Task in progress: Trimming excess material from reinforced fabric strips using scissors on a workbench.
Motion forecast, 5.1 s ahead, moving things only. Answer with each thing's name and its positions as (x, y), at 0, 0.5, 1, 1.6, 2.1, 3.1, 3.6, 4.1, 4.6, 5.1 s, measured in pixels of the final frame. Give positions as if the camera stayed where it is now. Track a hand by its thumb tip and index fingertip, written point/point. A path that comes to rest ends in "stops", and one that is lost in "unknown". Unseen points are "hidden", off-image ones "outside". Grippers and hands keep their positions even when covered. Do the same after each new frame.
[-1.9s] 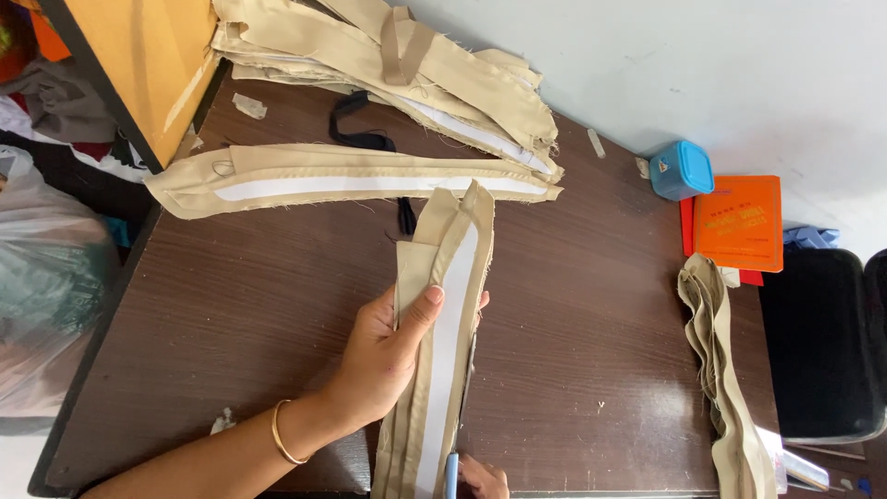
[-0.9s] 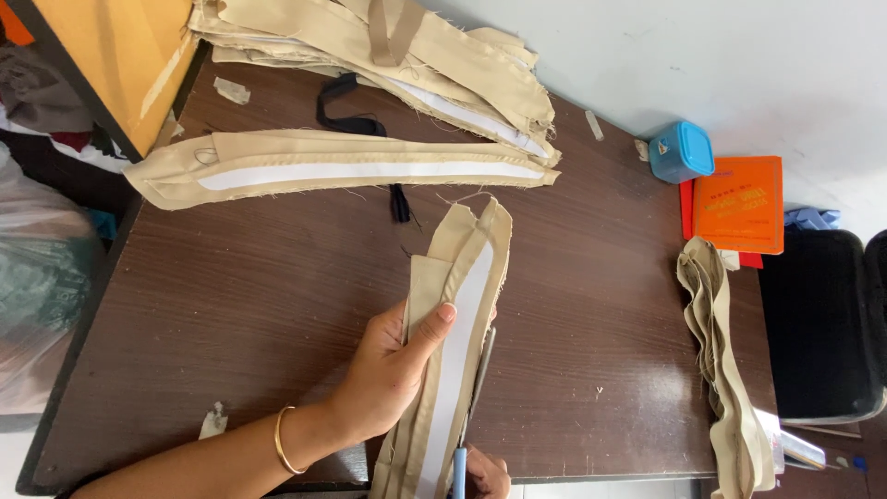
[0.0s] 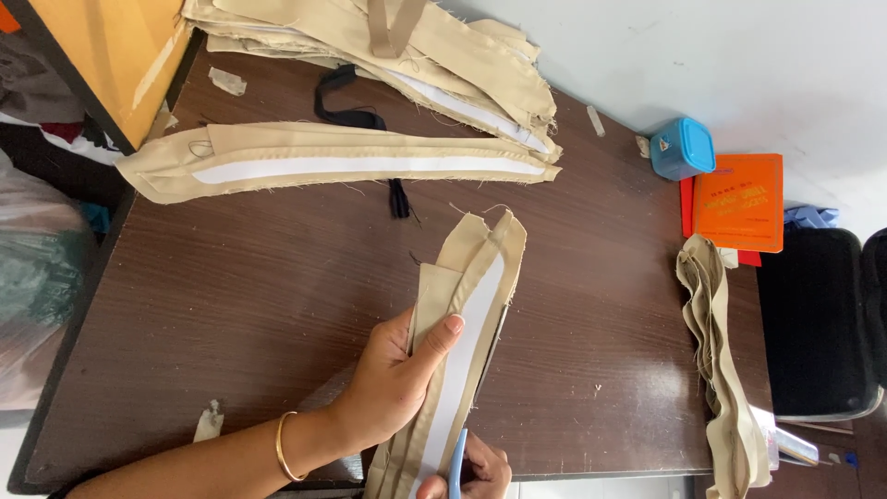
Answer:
beige fabric strip with white interfacing: (449, 371) (454, 380) (457, 385) (482, 400) (475, 400) (484, 410) (490, 415) (481, 420) (473, 421) (471, 424)
blue-handled scissors: (470, 413) (480, 410) (481, 407) (494, 421) (502, 408) (509, 415) (533, 424) (513, 418) stops
left hand: (456, 322)/(423, 358) (462, 334)/(431, 367) (466, 339)/(463, 359) (530, 316)/(509, 323) (520, 328)/(493, 336) (539, 339)/(538, 325) (553, 345)/(515, 370) (536, 351)/(488, 376) (527, 353)/(478, 376) (523, 355)/(475, 378)
right hand: (426, 484)/(439, 480) (444, 485)/(449, 445) (433, 485)/(452, 475) outside outside/(473, 461) (460, 492)/(472, 475) outside/(475, 488) (482, 498)/(498, 434) outside/(464, 486) outside/(477, 483)

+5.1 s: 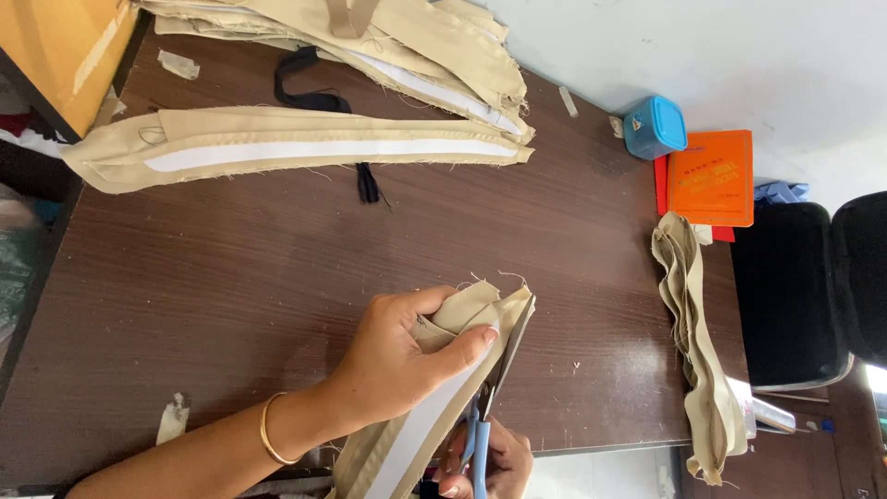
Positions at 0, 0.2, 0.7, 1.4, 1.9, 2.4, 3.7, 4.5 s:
beige fabric strip with white interfacing: (434, 402) (432, 402) (433, 407) (432, 407) (432, 410) (431, 425) (433, 430) (433, 443)
blue-handled scissors: (486, 399) (493, 402) (515, 413) (528, 417) (531, 418) (536, 423) (537, 424) (544, 425)
left hand: (487, 331)/(437, 355) (487, 334)/(441, 356) (490, 342)/(457, 363) (491, 344)/(449, 366) (491, 335)/(433, 363) (501, 361)/(447, 382) (502, 371)/(442, 384) (506, 389)/(434, 386)
right hand: (443, 482)/(449, 463) (453, 483)/(460, 466) (489, 494)/(503, 475) (504, 495)/(527, 475) (508, 494)/(534, 479) (539, 492)/(531, 477) (521, 489)/(544, 480) outside/(551, 478)

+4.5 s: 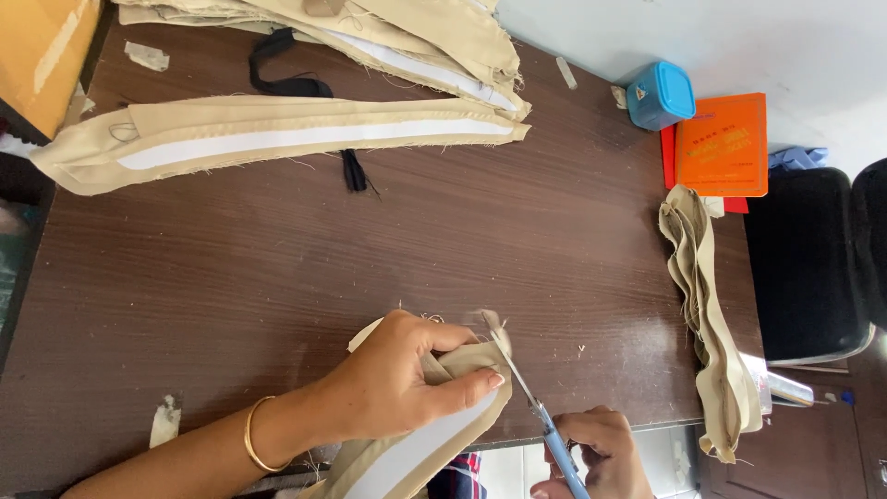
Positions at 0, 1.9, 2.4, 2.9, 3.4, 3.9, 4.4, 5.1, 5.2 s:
beige fabric strip with white interfacing: (419, 441) hidden (525, 460) (565, 492) (421, 205) (410, 209) (416, 204) (406, 203) (403, 202)
blue-handled scissors: (542, 414) (511, 347) (621, 369) (834, 452) (648, 322) (602, 332) (571, 346) (468, 402) (468, 394)
right hand: (533, 496)/(551, 468) (490, 409)/(513, 409) outside/(552, 426) (690, 479)/(722, 469) (555, 348)/(581, 352) (515, 356)/(536, 359) (514, 409)/(510, 394) (439, 446)/(432, 463) (447, 437)/(434, 460)

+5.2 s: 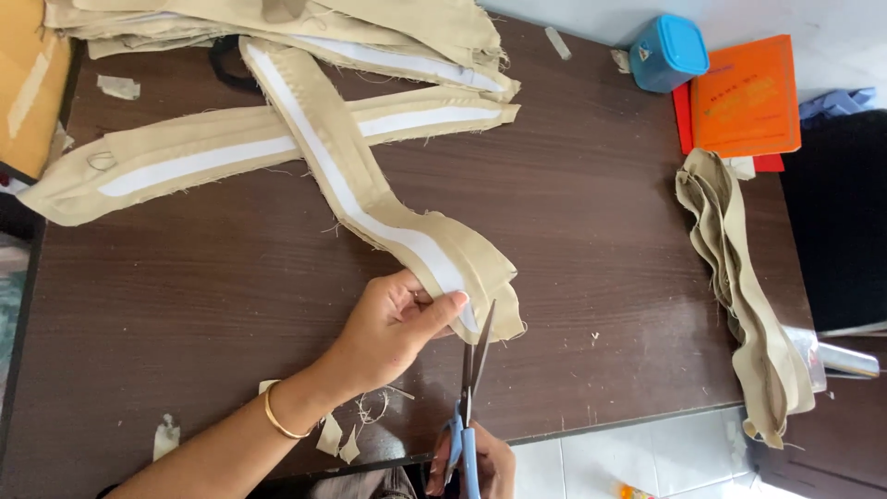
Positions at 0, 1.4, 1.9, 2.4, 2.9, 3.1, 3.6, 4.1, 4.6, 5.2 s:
blue-handled scissors: (466, 396) (463, 390) (462, 387) (462, 385) (461, 385) (461, 383) (459, 385) (459, 382) (461, 383) (614, 334)
left hand: (461, 304)/(477, 295) (463, 304)/(476, 291) (462, 305)/(473, 294) (461, 304)/(473, 293) (462, 303)/(474, 292) (461, 302)/(475, 289) (462, 304)/(474, 289) (464, 308)/(473, 294) (464, 308)/(474, 296) (471, 332)/(471, 332)
right hand: (443, 443)/(434, 466) (454, 493)/(438, 460) (447, 492)/(436, 460) (436, 486)/(436, 464) (425, 474)/(432, 468) (424, 471)/(432, 468) (422, 475)/(432, 468) (436, 481)/(431, 459) (424, 471)/(429, 465) (580, 392)/(625, 394)

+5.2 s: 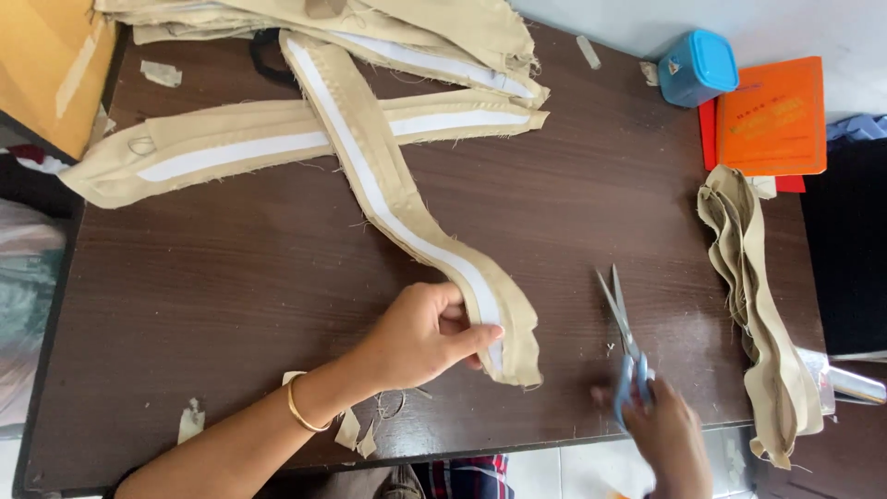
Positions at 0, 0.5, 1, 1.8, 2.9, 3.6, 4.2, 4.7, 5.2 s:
beige fabric strip with white interfacing: (396, 211) (401, 206) (409, 204) (410, 204) (374, 253) (368, 273) (369, 270) (371, 265) (388, 263)
blue-handled scissors: (629, 342) (622, 292) stops
left hand: (497, 333)/(496, 333) (487, 324)/(480, 340) (495, 325)/(485, 345) (496, 324)/(498, 335) (510, 430)/(504, 419) (506, 452)/(495, 442) (501, 448)/(501, 440) (510, 435)/(501, 423) (522, 423)/(485, 437)
right hand: (591, 398)/(635, 402) (615, 331)/(636, 313) (534, 373)/(524, 372) (538, 376)/(520, 383) (545, 401)/(531, 428) (532, 427)/(517, 434) (518, 427)/(517, 428) (512, 440)/(509, 435) (522, 449)/(532, 444)

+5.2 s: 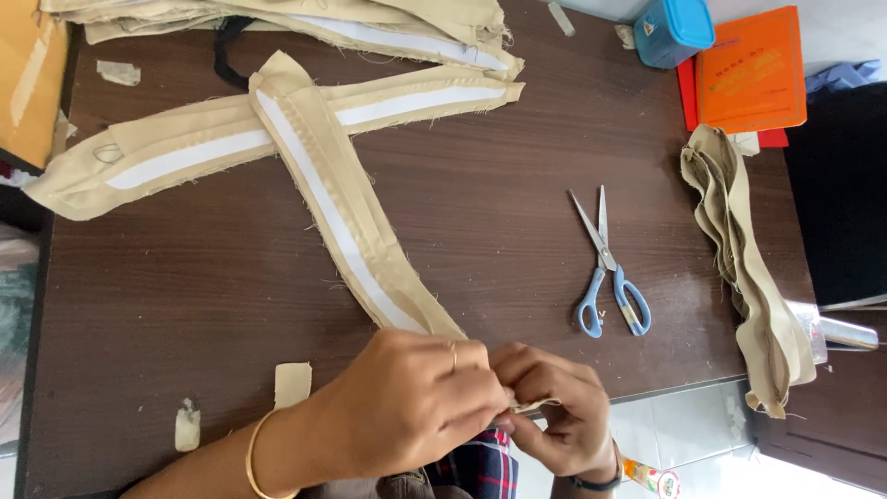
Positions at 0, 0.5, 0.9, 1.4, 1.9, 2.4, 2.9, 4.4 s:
beige fabric strip with white interfacing: (360, 243) (395, 237) (398, 243) (389, 246) (392, 247) (391, 254) (507, 352) (483, 202)
left hand: (504, 389)/(469, 406) (524, 363)/(537, 366) (520, 392)/(509, 402) (510, 371)/(517, 378) (519, 391)/(506, 402) (517, 400)/(491, 416) (454, 365)/(474, 315) (355, 237)/(384, 229)
right hand: (506, 414)/(518, 409) (550, 363)/(548, 399) (541, 377)/(542, 415) (539, 364)/(542, 401) (526, 384)/(542, 367) (541, 379)/(537, 375) (729, 417)/(733, 401) (403, 246)/(416, 238)

